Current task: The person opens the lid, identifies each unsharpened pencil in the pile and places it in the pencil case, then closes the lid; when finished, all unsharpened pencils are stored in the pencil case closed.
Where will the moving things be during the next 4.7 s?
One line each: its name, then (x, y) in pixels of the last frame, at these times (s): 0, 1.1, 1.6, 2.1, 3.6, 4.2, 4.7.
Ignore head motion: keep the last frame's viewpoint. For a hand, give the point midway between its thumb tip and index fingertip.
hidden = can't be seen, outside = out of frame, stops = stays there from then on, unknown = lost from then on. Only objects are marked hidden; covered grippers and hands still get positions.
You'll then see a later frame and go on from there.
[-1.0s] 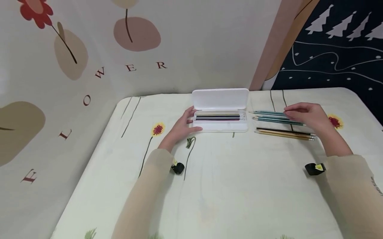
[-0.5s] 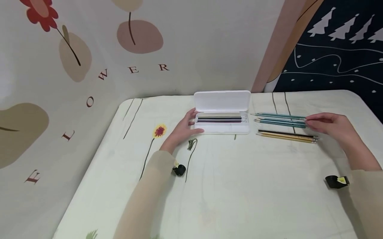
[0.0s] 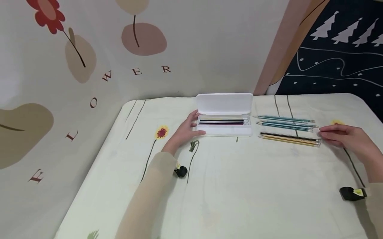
black unsharpened pencil: (290, 137) (290, 134) (290, 131) (289, 126) (268, 116) (248, 113) (233, 115)
right hand: (315, 132) (312, 141) (311, 136) (316, 126) (290, 113) (269, 109) (254, 110)

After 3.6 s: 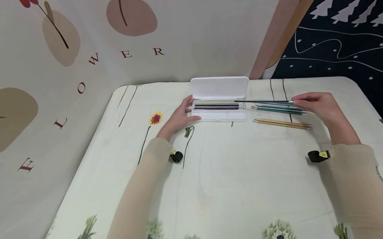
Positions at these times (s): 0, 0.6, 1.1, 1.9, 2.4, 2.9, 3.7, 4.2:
black unsharpened pencil: (264, 102) (244, 99) (228, 101) (220, 104) (220, 104) (220, 104) (220, 104) hidden
white pencil case lid: (220, 87) (220, 87) (220, 87) (220, 87) (220, 87) (220, 87) (219, 95) (219, 102)
right hand: (285, 99) (265, 95) (250, 96) (241, 100) (248, 84) (243, 77) (239, 88) (238, 98)

